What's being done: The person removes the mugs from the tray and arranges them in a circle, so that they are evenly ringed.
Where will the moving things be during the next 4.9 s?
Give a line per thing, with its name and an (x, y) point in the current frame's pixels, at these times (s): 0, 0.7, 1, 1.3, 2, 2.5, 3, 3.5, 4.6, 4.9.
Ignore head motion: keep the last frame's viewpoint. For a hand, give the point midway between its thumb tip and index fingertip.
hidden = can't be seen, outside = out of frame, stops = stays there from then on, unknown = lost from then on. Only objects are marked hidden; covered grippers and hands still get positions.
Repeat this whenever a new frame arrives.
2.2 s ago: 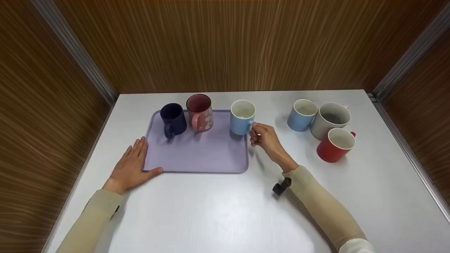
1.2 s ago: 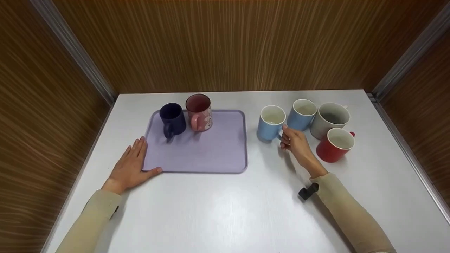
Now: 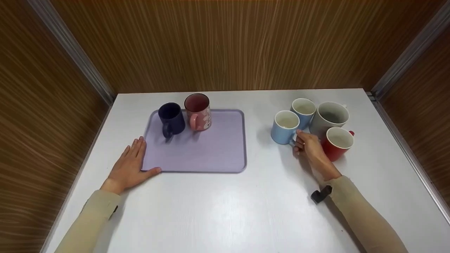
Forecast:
right hand: (304, 135) (301, 134) (302, 131) (304, 130) (307, 128) (310, 123) (271, 112) (221, 119) (195, 121) (193, 120)

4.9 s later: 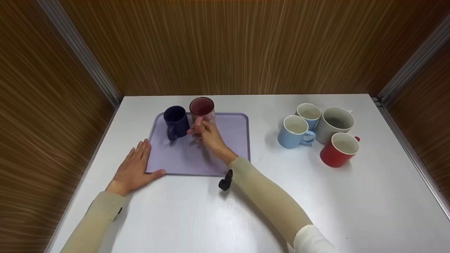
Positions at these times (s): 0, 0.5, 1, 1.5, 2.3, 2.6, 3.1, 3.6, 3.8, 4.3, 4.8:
pink patterned mug: (202, 115) (205, 115) (207, 117) (208, 118) (226, 128) (235, 133) (259, 143) (279, 151) (286, 152) (297, 152) (302, 151)
right hand: (198, 123) (206, 124) (215, 125) (220, 125) (245, 136) (251, 138) (281, 149) (301, 156) (306, 157) (320, 158) (325, 152)

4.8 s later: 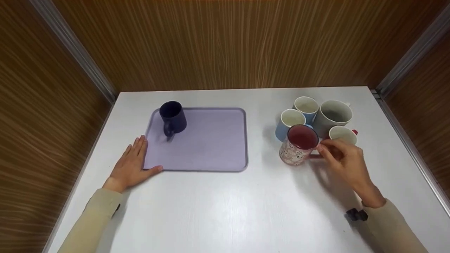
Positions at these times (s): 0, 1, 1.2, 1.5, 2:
right hand: (322, 146) (323, 136) (322, 134) (321, 132) (318, 128)

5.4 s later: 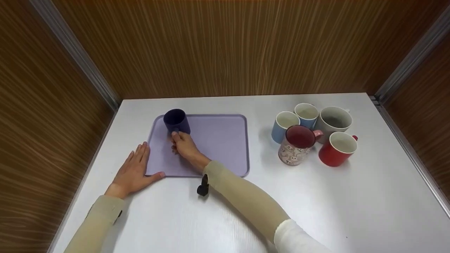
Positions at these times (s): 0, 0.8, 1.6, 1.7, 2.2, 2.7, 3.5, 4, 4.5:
navy blue mug: (176, 123) (176, 123) (189, 122) (191, 123) (204, 126) (220, 130) (245, 142) (260, 155) (275, 171)
right hand: (176, 136) (186, 134) (203, 133) (206, 134) (222, 139) (239, 144) (265, 158) (286, 166) (304, 177)

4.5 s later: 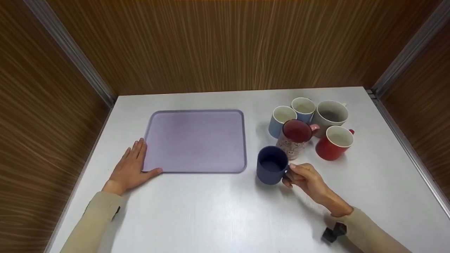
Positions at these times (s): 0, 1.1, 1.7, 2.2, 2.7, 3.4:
navy blue mug: (272, 165) (310, 166) (316, 163) (317, 160) (317, 159) (317, 155)
right hand: (301, 171) (339, 173) (343, 171) (337, 169) (337, 165) (338, 158)

